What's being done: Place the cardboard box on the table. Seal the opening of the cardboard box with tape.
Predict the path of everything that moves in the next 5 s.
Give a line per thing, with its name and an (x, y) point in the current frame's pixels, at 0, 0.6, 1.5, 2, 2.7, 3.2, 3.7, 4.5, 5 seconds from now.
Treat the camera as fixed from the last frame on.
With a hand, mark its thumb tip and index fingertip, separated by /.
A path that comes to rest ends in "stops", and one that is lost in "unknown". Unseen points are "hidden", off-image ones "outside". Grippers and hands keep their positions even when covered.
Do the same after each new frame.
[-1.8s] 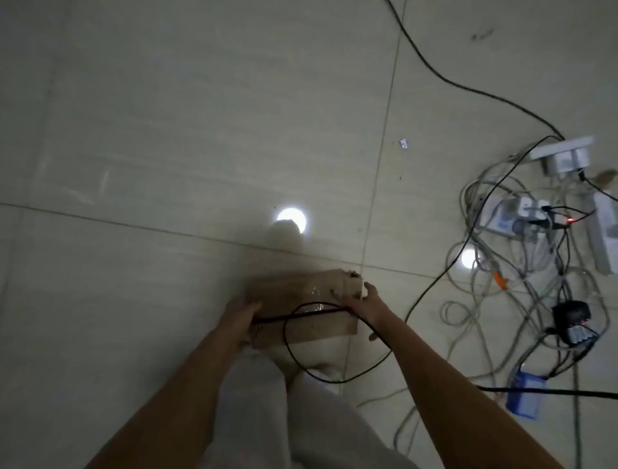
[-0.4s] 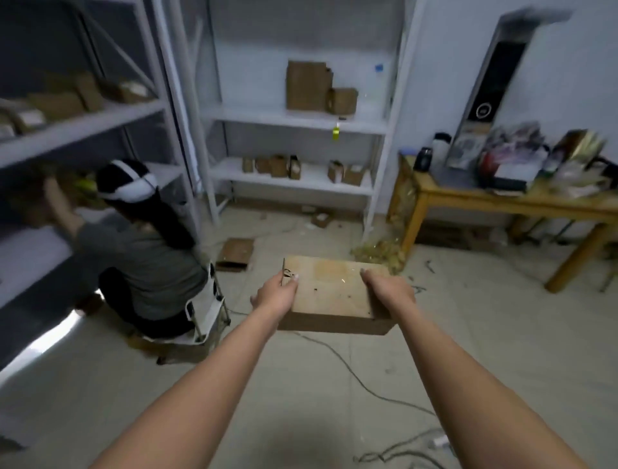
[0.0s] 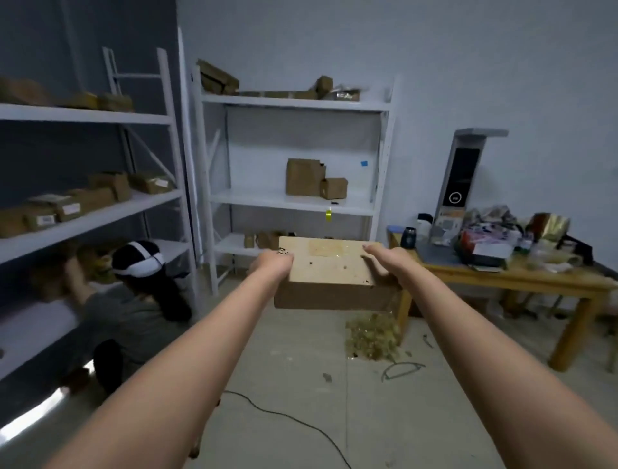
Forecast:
small oblong cardboard box: (333, 272) (311, 248) (323, 211) (316, 200) (315, 196) stops
left hand: (290, 252)/(281, 258) (281, 233)/(274, 241) (309, 198)/(306, 199) (305, 189)/(306, 190) (306, 185)/(305, 188) (303, 190)/(300, 192) stops
right hand: (365, 241)/(387, 249) (332, 222)/(346, 230) (338, 201)/(344, 207) (329, 192)/(331, 197) (324, 188)/(326, 193) (321, 190)/(325, 193) (319, 191)/(324, 192) stops

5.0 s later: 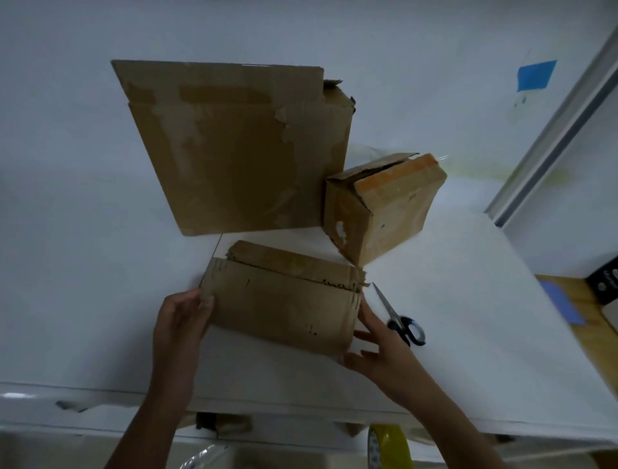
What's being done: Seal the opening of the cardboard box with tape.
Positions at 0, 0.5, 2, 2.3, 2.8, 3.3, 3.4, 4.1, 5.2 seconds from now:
small oblong cardboard box: (285, 297) (299, 307) (298, 310) (298, 310) (298, 310) (298, 310) (298, 310) (308, 303) (309, 309)
yellow tape roll: (388, 448) (388, 448) outside outside (473, 430) (440, 385) (423, 388) (367, 387) (350, 425)
left hand: (211, 301)/(207, 293) (251, 314)/(244, 291) (405, 428)/(361, 413) (409, 412)/(363, 407) (414, 377)/(378, 367) (406, 339)/(413, 338) (398, 336)/(396, 329) (304, 291)/(264, 251) (314, 372)/(327, 354)
right hand: (334, 353)/(357, 287) (360, 317)/(361, 308) (400, 429)/(399, 435) (416, 421)/(414, 447) (454, 377)/(443, 380) (432, 344)/(421, 332) (408, 345)/(402, 335) (354, 328)/(345, 338) (339, 362)/(326, 375)

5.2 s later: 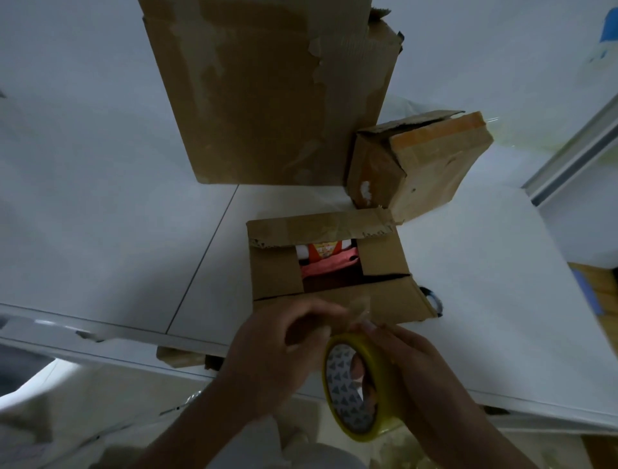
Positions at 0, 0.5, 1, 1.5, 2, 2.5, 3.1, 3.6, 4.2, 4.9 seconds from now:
yellow tape roll: (363, 386) (366, 397) (374, 403) (375, 384) (370, 384) (367, 378) (368, 360) (366, 349) (368, 330) (349, 335)
left hand: (334, 331)/(348, 314) (358, 301)/(350, 297) (353, 292)/(346, 296) (351, 280)/(339, 291) (351, 294)/(339, 292) (330, 279)/(333, 269) (378, 309)/(366, 271) (350, 287)/(366, 281) (352, 255)/(328, 259) (356, 252)/(337, 245)
right hand: (359, 324)/(343, 336) (354, 335)/(341, 339) (360, 348)/(340, 350) (362, 320)/(348, 332) (362, 325)/(352, 327) (359, 324)/(351, 316) (360, 357)/(346, 309) (355, 326)/(348, 295) (343, 296)/(343, 286) (335, 290)/(327, 297)

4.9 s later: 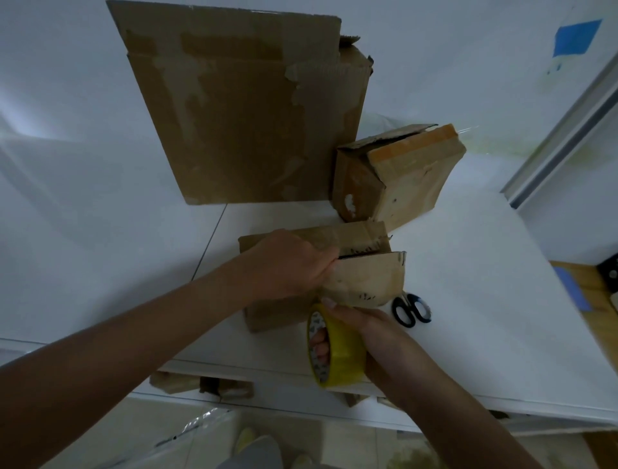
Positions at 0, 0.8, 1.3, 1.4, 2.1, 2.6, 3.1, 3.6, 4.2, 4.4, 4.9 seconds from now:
yellow tape roll: (336, 345) (351, 364) (337, 358) (337, 355) (344, 347) (337, 345) (336, 343) (335, 344) (336, 350) (335, 350) (327, 360)
black-handled scissors: (408, 306) (408, 306) (408, 306) (408, 306) (408, 306) (405, 307) (423, 299) (408, 272) (374, 283) (370, 286) (375, 280)
left hand: (340, 263)/(322, 258) (343, 271)/(309, 256) (337, 279)/(306, 254) (339, 272)/(318, 246) (362, 354)/(318, 292) (355, 351)/(318, 287) (356, 349)/(317, 275) (353, 353)/(315, 274) (350, 350)/(314, 278) (350, 351)/(313, 276) (347, 360)/(317, 278)
right hand: (321, 301)/(314, 309) (334, 309)/(328, 313) (319, 309)/(311, 314) (320, 308)/(313, 309) (325, 302)/(327, 294) (409, 306)/(417, 310) (422, 303)/(443, 323) (418, 294)/(433, 258) (394, 293)/(398, 264) (393, 287)/(396, 268) (389, 298)/(401, 266)

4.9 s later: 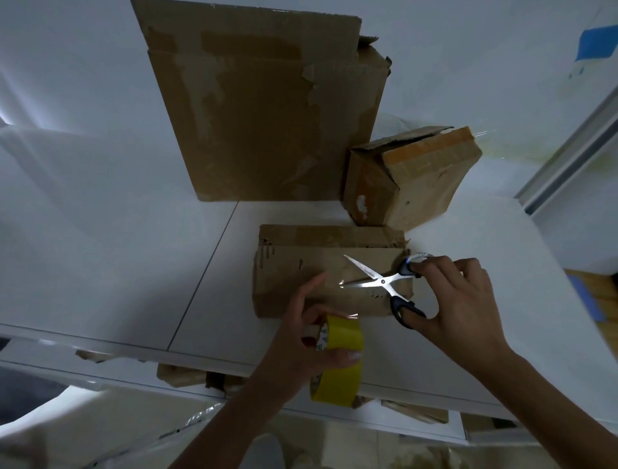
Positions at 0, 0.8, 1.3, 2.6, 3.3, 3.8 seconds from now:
small oblong cardboard box: (330, 271) (330, 271) (330, 271) (330, 271) (341, 275) (358, 295)
yellow tape roll: (337, 361) (356, 363) (365, 373) (328, 390) (203, 354) (248, 357)
black-handled scissors: (388, 282) (446, 317) (446, 324) (458, 335) stops
left hand: (358, 362)/(328, 279) (375, 364)/(370, 302) (389, 375)/(371, 300) (352, 373)/(348, 341) (216, 320)/(221, 309) (264, 329)/(269, 315)
right hand: (400, 301)/(413, 270) (448, 337)/(463, 318) (443, 321)/(450, 321) (347, 322)/(368, 283) (325, 324)/(314, 264) (325, 374)/(349, 278)

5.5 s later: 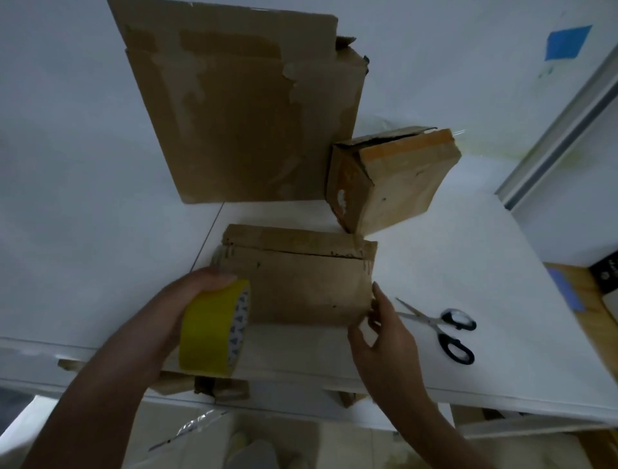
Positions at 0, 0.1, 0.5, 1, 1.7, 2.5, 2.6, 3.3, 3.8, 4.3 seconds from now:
small oblong cardboard box: (295, 276) (285, 274) (282, 273) (269, 277) (280, 252) (274, 254) stops
yellow tape roll: hidden (210, 299) (217, 306) (195, 321) (213, 343) (295, 379) (308, 384) (341, 351) (358, 329) (356, 330)
right hand: (352, 320)/(374, 278) (345, 330)/(351, 290) (362, 288)/(366, 259) (329, 318)/(323, 269) (300, 316)/(299, 275) (294, 390)/(309, 405) (300, 385)/(329, 399) (332, 387)/(338, 365) (318, 343)/(358, 345) (314, 341)/(350, 349)

